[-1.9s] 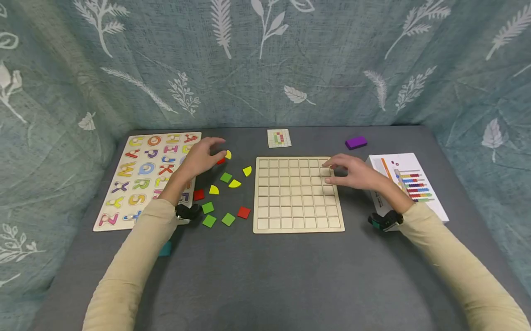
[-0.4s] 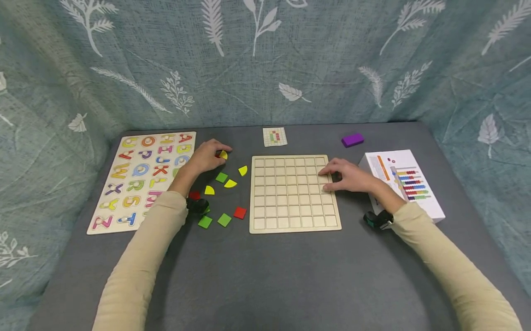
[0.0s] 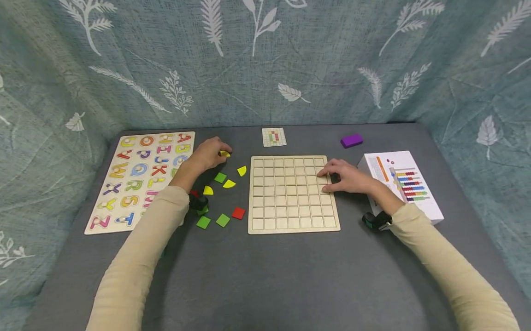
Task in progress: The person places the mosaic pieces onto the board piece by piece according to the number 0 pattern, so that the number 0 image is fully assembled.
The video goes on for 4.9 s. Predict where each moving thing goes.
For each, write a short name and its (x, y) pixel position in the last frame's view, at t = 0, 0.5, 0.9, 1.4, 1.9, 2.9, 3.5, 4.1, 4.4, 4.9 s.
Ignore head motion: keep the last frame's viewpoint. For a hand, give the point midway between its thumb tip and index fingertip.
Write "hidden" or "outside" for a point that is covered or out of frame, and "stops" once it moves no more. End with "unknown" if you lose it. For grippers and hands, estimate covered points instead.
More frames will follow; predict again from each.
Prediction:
yellow quarter-circle tile: (225, 154) (241, 152) hidden hidden hidden (282, 170) stops
left hand: (220, 156) (235, 156) (255, 166) (262, 171) (264, 171) (275, 168) (273, 170) (232, 187) (209, 197) (220, 190)

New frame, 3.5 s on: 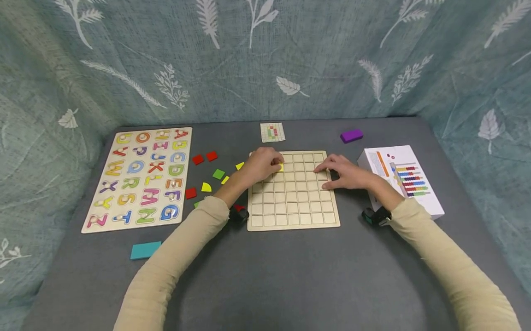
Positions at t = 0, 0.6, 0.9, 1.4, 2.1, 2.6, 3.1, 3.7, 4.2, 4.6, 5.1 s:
yellow quarter-circle tile: (225, 180) (225, 180) (225, 180) (225, 180) (225, 180) (226, 182) (229, 184) (232, 182) (288, 166) (301, 166) (299, 168)
left hand: (272, 167) (230, 184) (207, 195) (218, 187) (221, 185) (220, 182) (225, 186) (229, 185) (279, 169) (293, 167) (291, 171)

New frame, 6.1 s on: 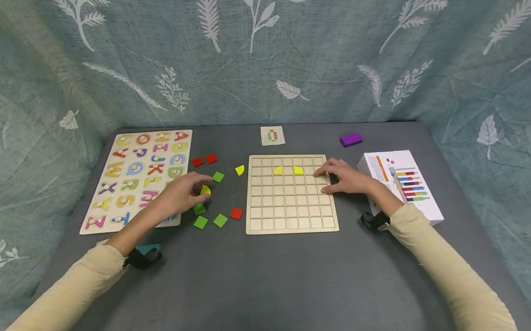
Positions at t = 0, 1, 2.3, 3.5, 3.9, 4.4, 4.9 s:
red square tile: (197, 162) (197, 162) (198, 163) (287, 168) stops
left hand: (202, 188) (196, 163) (196, 163) (281, 173) (277, 173) (230, 179) (190, 185)

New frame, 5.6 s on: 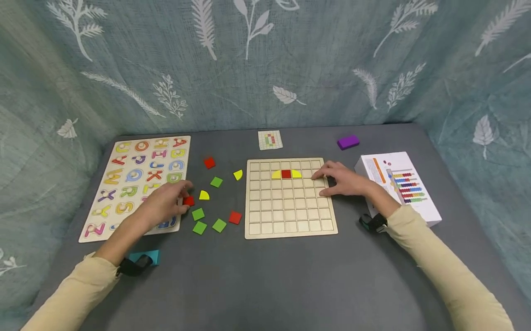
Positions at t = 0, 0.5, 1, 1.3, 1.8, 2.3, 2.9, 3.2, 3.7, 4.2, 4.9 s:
red square tile: (188, 200) (229, 186) (292, 178) (298, 182) stops
left hand: (184, 196) (222, 188) (283, 180) (288, 185) (288, 187) (288, 187) (201, 157) (201, 162) stops

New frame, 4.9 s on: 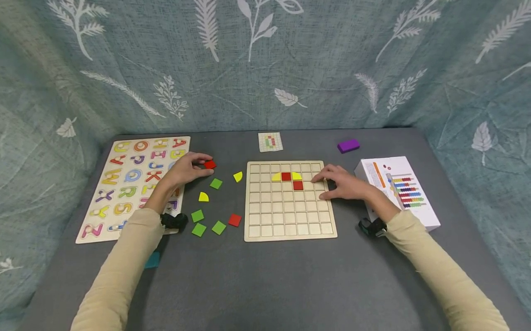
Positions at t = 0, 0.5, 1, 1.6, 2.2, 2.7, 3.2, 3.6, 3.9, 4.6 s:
red square tile: (210, 165) (209, 164) (210, 165) (209, 164) (285, 179) (300, 194) stops
left hand: (204, 165) (204, 165) (205, 165) (204, 163) (276, 180) (293, 195) (291, 194) (284, 199) (254, 197) (227, 221)

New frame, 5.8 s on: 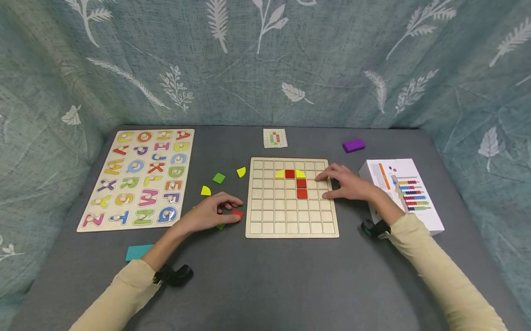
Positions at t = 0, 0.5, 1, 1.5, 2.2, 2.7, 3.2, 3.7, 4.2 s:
red square tile: (236, 215) (237, 215) (236, 215) (237, 215) (238, 205) (289, 204) (306, 202) stops
left hand: (232, 211) (233, 214) (233, 215) (233, 216) (235, 206) (281, 205) (298, 202) (296, 202) (292, 207)

